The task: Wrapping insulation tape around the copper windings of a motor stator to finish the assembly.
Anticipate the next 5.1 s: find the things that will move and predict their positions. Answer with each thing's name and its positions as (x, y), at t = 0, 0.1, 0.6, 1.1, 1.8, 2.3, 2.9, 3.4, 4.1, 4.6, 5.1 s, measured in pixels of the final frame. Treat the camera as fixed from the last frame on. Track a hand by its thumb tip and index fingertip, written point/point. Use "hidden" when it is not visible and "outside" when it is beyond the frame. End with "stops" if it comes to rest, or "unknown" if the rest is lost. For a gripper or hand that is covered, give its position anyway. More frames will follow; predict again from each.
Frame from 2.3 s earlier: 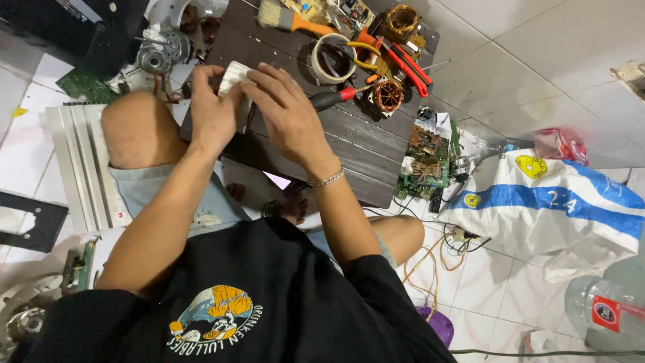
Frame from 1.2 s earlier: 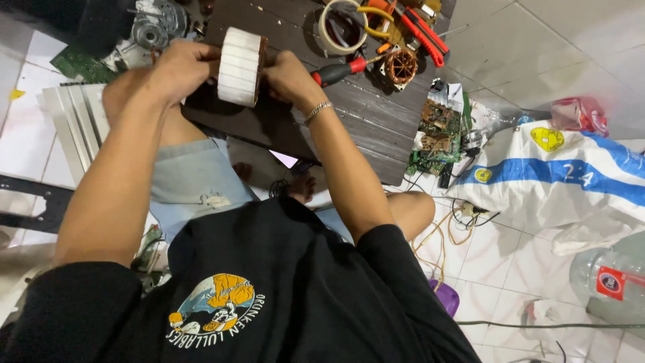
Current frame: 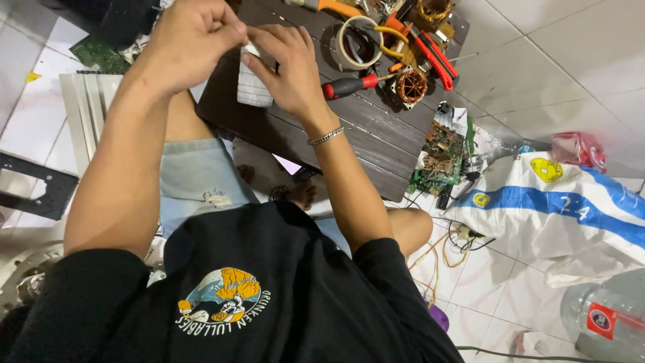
left hand: (238, 33)/(235, 42) (244, 38)/(239, 47) (255, 90)/(233, 61) (253, 95)/(238, 55) (254, 97)/(240, 59) (259, 87)/(236, 51) (253, 59)/(238, 50) (239, 75)/(255, 69) (246, 79)/(252, 90) (243, 74)/(247, 94) (242, 72)/(253, 80)
right hand: (245, 61)/(246, 35) (242, 55)/(248, 48) (251, 47)/(245, 48) (222, 7)/(218, 12) outside (323, 36)/(303, 38) (285, 79)/(285, 76) (279, 82)/(277, 88) (282, 83)/(290, 87) (285, 79)/(291, 83) (285, 72)/(295, 76)

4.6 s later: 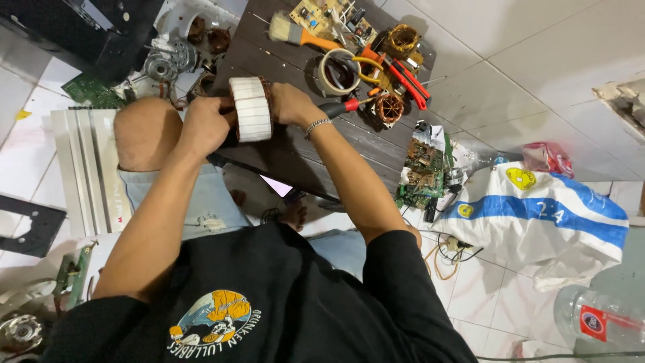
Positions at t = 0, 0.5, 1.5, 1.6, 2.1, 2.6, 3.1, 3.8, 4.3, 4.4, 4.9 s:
white-taped copper-wound ring stator: (251, 109) (252, 103) (258, 93) (263, 93) (261, 96) (258, 96) (256, 96) (256, 91) (252, 92) (251, 91) (249, 86)
left hand: (232, 104)/(237, 122) (231, 102)/(242, 109) (241, 98)/(243, 101) (250, 101)/(245, 94) (250, 95)/(247, 100) (245, 97)/(245, 97) (247, 98)/(243, 98) (234, 88)/(239, 92) (218, 83)/(224, 99) (218, 81)/(221, 100) (200, 79)/(204, 95)
right hand: (271, 105)/(278, 108) (272, 99)/(282, 102) (283, 87)/(279, 85) (286, 91)/(283, 87) (296, 85)/(291, 71) (259, 75)/(256, 73) (246, 76)/(250, 73) (248, 66)/(251, 68) (249, 71)/(249, 73) (249, 72)/(249, 74) (248, 67)/(247, 70)

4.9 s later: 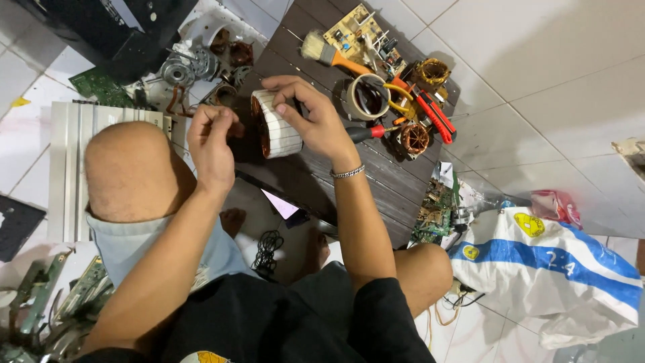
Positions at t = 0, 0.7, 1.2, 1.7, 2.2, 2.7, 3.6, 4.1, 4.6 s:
white-taped copper-wound ring stator: (275, 124) (273, 127) (276, 128) (276, 130) (271, 125) (270, 125) (261, 114) (264, 118) (271, 121)
left hand: (226, 111)/(228, 126) (231, 105)/(222, 117) (234, 106)/(226, 102) (259, 101)/(254, 104) (237, 110)/(246, 104) (253, 124)/(246, 134) (251, 132)/(248, 139) (247, 127)/(242, 141) (257, 108)/(242, 127)
right hand: (277, 106)/(276, 109) (273, 107)/(272, 109) (273, 109)/(270, 112) (270, 115)/(267, 100) (275, 106)/(274, 106) (282, 103)/(285, 104) (247, 133)/(266, 87) (253, 129)/(276, 102) (261, 134)/(280, 104)

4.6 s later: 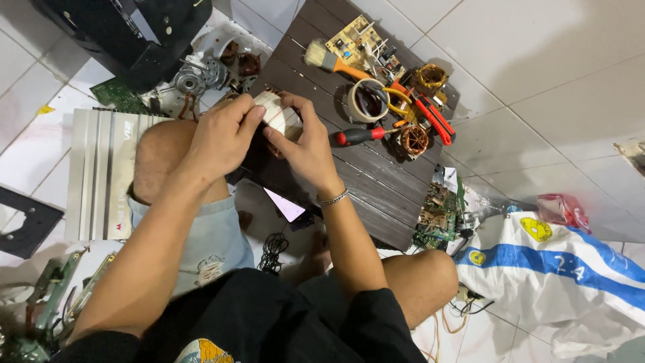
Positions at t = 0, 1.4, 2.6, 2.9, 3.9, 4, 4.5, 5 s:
white-taped copper-wound ring stator: (274, 119) (285, 130) stops
left hand: (261, 106)/(247, 125) (303, 116)/(298, 110) (291, 108)/(292, 99) (294, 112)/(288, 100) (305, 98)/(301, 95) (307, 101)/(306, 100) (313, 99)/(317, 94) (285, 105)/(287, 99)
right hand: (264, 131)/(283, 103) (317, 98)/(316, 102) (302, 107)/(304, 110) (302, 99)/(305, 104) (304, 122)/(306, 117) (303, 121)/(305, 115) (311, 122)/(306, 116) (304, 116)/(308, 115)

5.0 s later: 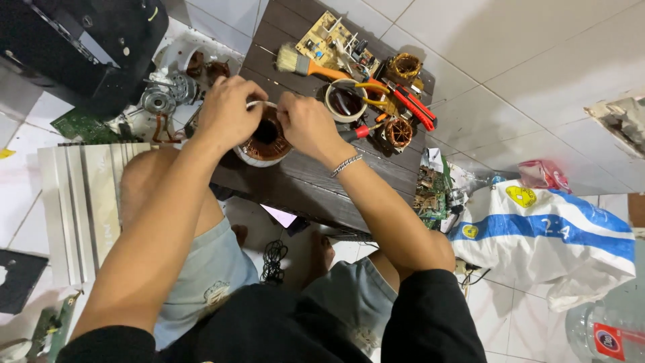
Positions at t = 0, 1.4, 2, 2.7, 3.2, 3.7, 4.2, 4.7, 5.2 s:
white-taped copper-wound ring stator: (263, 134) (266, 133) (260, 130) (261, 99) (259, 125) (271, 123) (267, 117) stops
left hand: (261, 106)/(262, 100) (279, 118)/(263, 113) (264, 132)/(247, 105) (270, 108)/(259, 96) (276, 90)/(247, 110) (276, 128)/(253, 94) (274, 108)/(237, 102) (276, 112)/(262, 121) (275, 111)/(262, 120)
right hand: (283, 115)/(286, 113) (283, 111)/(287, 111) (279, 109)/(285, 110) (282, 97)/(280, 104) (287, 114)/(289, 120) (291, 128)/(296, 134) (292, 127)/(295, 133) (290, 125)/(285, 126) (290, 126)/(290, 127)

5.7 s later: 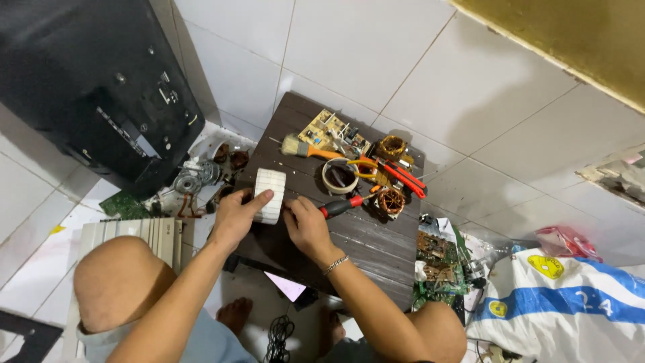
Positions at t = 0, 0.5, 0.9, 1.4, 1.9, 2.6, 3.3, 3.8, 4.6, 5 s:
right hand: (285, 212)/(284, 206) (287, 199)/(284, 210) (285, 205)/(285, 202) (285, 214)/(286, 201) (286, 203)/(287, 207) (288, 198)/(294, 193) (291, 206)/(288, 196) (284, 194)/(280, 203) (288, 197)/(286, 206) (285, 202)/(284, 201)

